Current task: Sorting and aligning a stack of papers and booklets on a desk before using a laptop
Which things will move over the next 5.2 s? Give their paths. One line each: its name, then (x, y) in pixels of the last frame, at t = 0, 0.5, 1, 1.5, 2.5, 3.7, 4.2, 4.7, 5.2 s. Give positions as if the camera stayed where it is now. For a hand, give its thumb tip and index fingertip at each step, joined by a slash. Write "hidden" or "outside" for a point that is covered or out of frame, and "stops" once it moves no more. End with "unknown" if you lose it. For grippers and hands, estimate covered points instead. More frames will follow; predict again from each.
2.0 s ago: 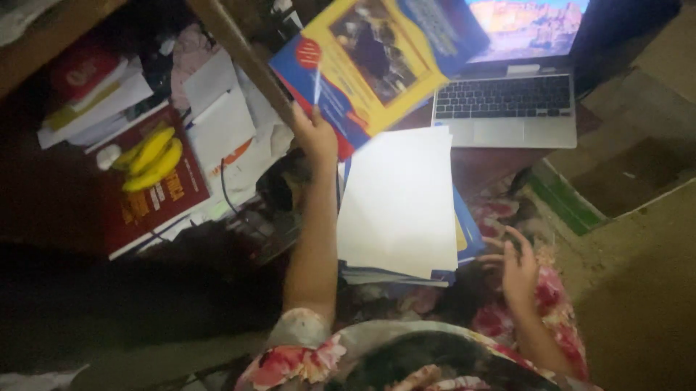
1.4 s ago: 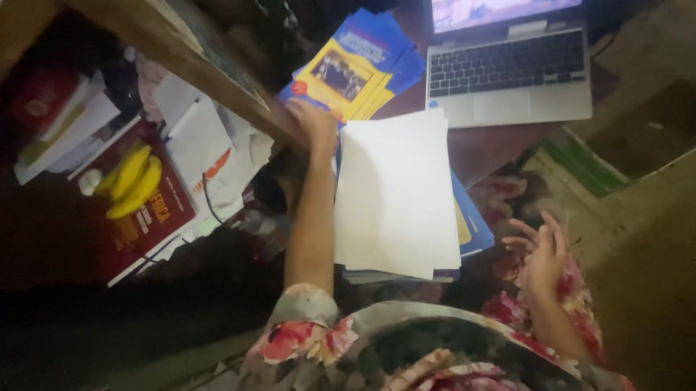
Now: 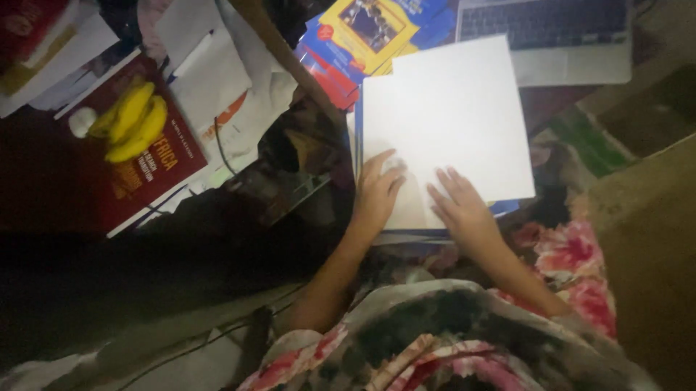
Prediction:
left hand: (404, 177)/(405, 166) (405, 191)/(405, 188) stops
right hand: (433, 206)/(426, 186) (418, 210)/(415, 182) stops

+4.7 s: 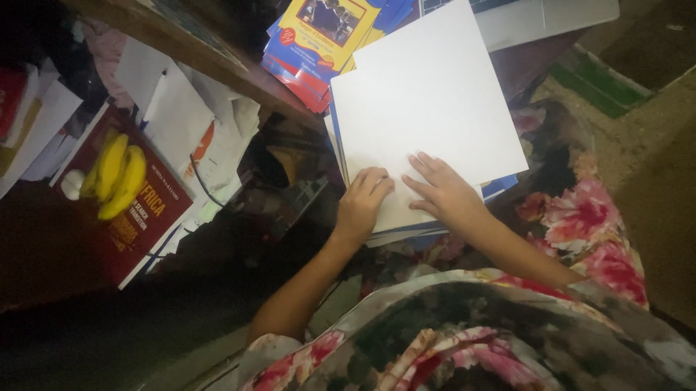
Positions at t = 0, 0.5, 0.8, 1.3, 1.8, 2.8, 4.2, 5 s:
white paper sheet: (437, 103) (436, 104) (437, 102) (436, 103) (435, 104) (445, 120) stops
left hand: (392, 187)/(392, 185) (394, 187)/(391, 186) (386, 189)/(386, 183) (389, 190)/(389, 187) (389, 190)/(387, 187) (389, 196)/(385, 196) (384, 196)/(382, 194) (391, 196)/(388, 199)

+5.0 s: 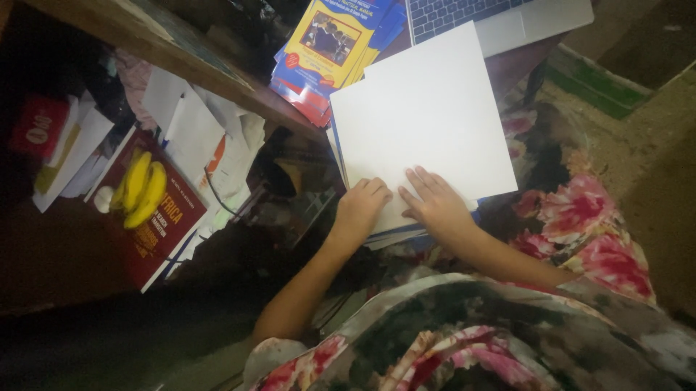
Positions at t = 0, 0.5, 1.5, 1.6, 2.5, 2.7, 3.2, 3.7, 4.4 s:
left hand: (390, 197)/(388, 200) (394, 195)/(386, 196) (390, 205)/(388, 200) (391, 204)/(388, 201) (347, 203)/(353, 201) (335, 199)/(332, 197) (596, 298)/(636, 232) (371, 179)/(365, 175) (390, 180)/(384, 178)
right hand: (402, 215)/(397, 189) (401, 215)/(397, 188) (401, 215)/(398, 188) (401, 215)/(398, 188) (401, 214)/(397, 188) (401, 213)/(398, 188) (401, 211)/(400, 188) (401, 214)/(396, 189) (403, 213)/(405, 208)

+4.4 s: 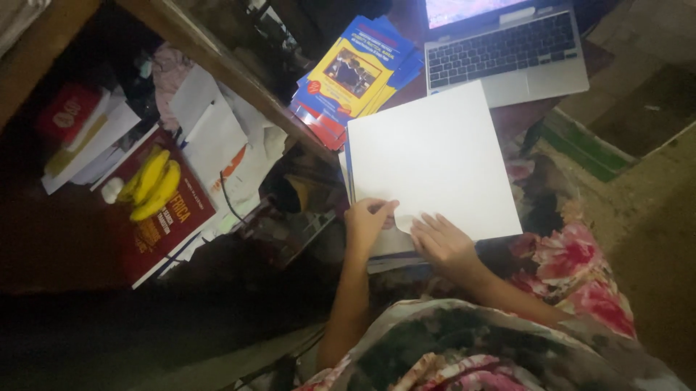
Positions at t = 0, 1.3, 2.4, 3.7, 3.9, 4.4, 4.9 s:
white paper sheet: (446, 168) (441, 178) (454, 187) (449, 184) (451, 185) (448, 186) (466, 186)
left hand: (398, 207)/(392, 204) (383, 200)/(382, 201) (387, 196)/(387, 198) (383, 202)/(383, 200) (383, 201)/(382, 203) (384, 201)/(383, 202) (395, 191)/(390, 189)
right hand: (410, 238)/(412, 233) (397, 261)/(388, 242) (404, 258)/(390, 247) (406, 257)/(392, 247) (405, 258)/(391, 247) (404, 258)/(393, 251) (400, 255)/(395, 242)

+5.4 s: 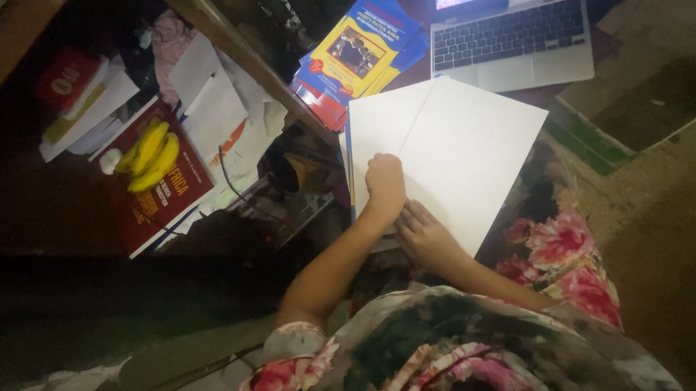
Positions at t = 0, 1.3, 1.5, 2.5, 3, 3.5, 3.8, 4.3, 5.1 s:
white paper sheet: (465, 167) (459, 164) (459, 164) (434, 151) (424, 149) (434, 138) (413, 126) stops
left hand: (393, 168)/(389, 167) (390, 169)/(389, 166) (391, 168)/(389, 165) (372, 182)/(373, 179) (443, 209)/(455, 210) (404, 207)/(395, 169) (421, 198)/(394, 171) (421, 207)/(396, 171) (419, 209)/(398, 171)
right hand: (393, 235)/(390, 217) (396, 236)/(386, 213) (396, 236)/(387, 212) (425, 231)/(409, 217) (488, 202)/(483, 202) (533, 173)/(534, 166) (453, 180)/(450, 175) (410, 187)/(411, 186) (412, 190)/(417, 185)

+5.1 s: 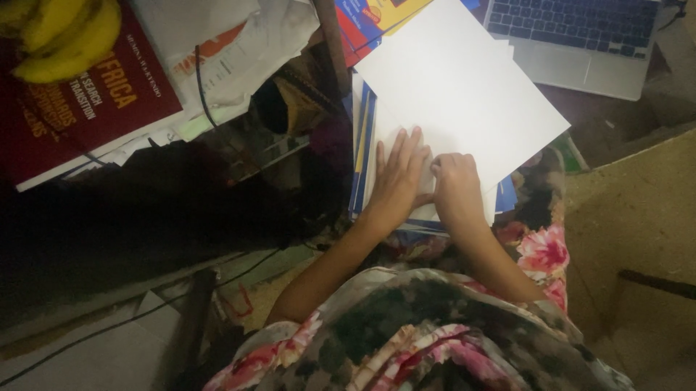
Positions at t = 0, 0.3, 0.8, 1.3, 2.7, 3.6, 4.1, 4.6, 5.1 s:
right hand: (429, 170)/(435, 167) (428, 172)/(434, 168) (435, 167)/(433, 162) (432, 167)/(434, 164) (648, 192)/(660, 190) (430, 166)/(433, 165) (426, 178)/(435, 169) (433, 171)/(433, 167) (441, 169)/(433, 163)

